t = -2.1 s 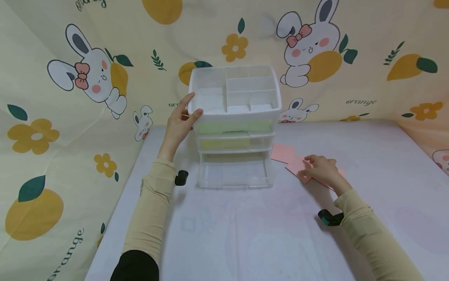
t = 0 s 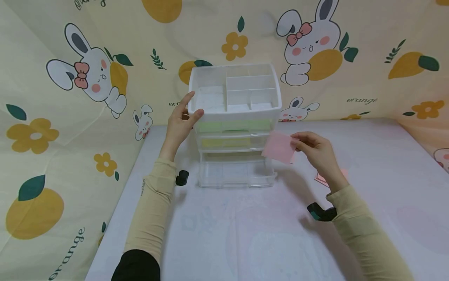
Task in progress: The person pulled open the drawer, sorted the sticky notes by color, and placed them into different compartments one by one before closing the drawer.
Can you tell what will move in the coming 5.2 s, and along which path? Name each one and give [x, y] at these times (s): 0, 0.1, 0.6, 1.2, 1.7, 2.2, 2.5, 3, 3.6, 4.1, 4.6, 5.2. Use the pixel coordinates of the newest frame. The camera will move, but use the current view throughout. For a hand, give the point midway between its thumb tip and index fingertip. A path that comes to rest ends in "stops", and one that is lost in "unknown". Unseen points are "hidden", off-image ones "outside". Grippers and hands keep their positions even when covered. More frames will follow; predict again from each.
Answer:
pink sticky note: [279, 147] [273, 147] [242, 151] [219, 165] [215, 170] stops
right hand: [296, 139] [290, 138] [258, 141] [232, 155] [228, 160] [227, 160] [227, 160] [237, 156] [273, 149] [289, 143] [291, 145] [293, 151]

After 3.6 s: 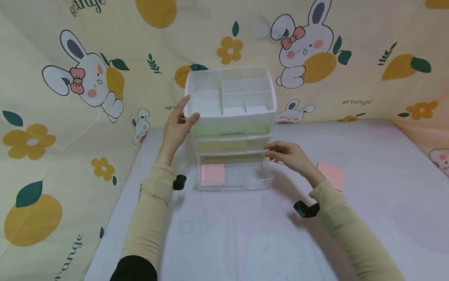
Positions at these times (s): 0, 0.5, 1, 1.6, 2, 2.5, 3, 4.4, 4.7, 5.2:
pink sticky note: [281, 156] [281, 156] [281, 156] [281, 155] [281, 154] [282, 151] [287, 146] [272, 146] [255, 150] [240, 160]
right hand: [269, 151] [285, 145] [288, 147] [290, 152] [291, 152] [297, 145] [302, 138] [288, 138] [272, 142] [254, 152]

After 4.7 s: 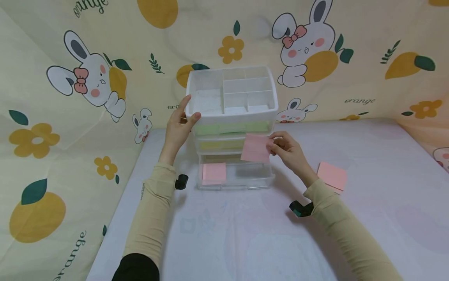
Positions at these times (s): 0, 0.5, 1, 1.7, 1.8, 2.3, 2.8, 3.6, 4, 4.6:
pink sticky note: [256, 148] [241, 159] [237, 166] [237, 170] stops
right hand: [273, 141] [255, 151] [248, 157] [250, 162] [251, 164] [250, 165] [245, 164] [253, 157] [268, 151] [287, 152]

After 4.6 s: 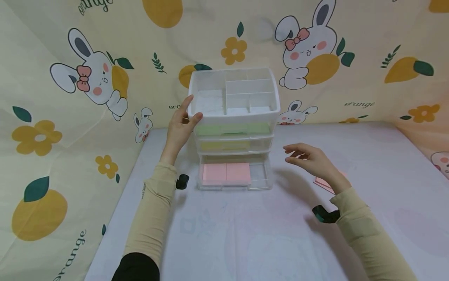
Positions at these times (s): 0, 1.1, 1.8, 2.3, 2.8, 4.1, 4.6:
pink sticky note: [323, 180] [323, 180] [330, 177] [332, 177] [333, 175] [301, 157] [281, 153]
right hand: [288, 153] [333, 158] [340, 174] [342, 176] [345, 168] [316, 149] [295, 145]

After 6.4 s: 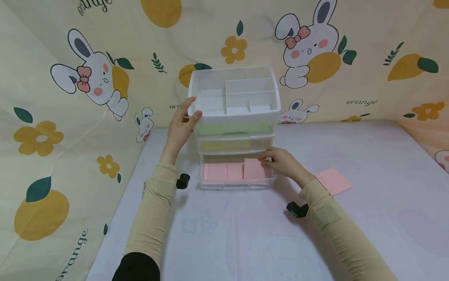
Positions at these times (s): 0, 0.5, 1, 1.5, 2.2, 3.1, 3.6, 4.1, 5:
pink sticky note: [333, 181] [333, 181] [333, 181] [333, 181] [333, 181] [333, 181] [329, 182] [329, 181] [324, 169]
right hand: [264, 161] [265, 162] [272, 155] [303, 150] [339, 157] [348, 184] [348, 184] [348, 183] [345, 160]

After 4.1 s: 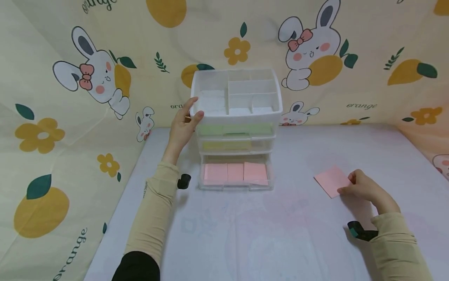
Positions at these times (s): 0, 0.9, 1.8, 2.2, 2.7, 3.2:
pink sticky note: [333, 182] [328, 170] [280, 153] [255, 157] [240, 169] [238, 172]
right hand: [348, 186] [345, 162] [298, 147] [272, 150] [253, 159] [251, 164]

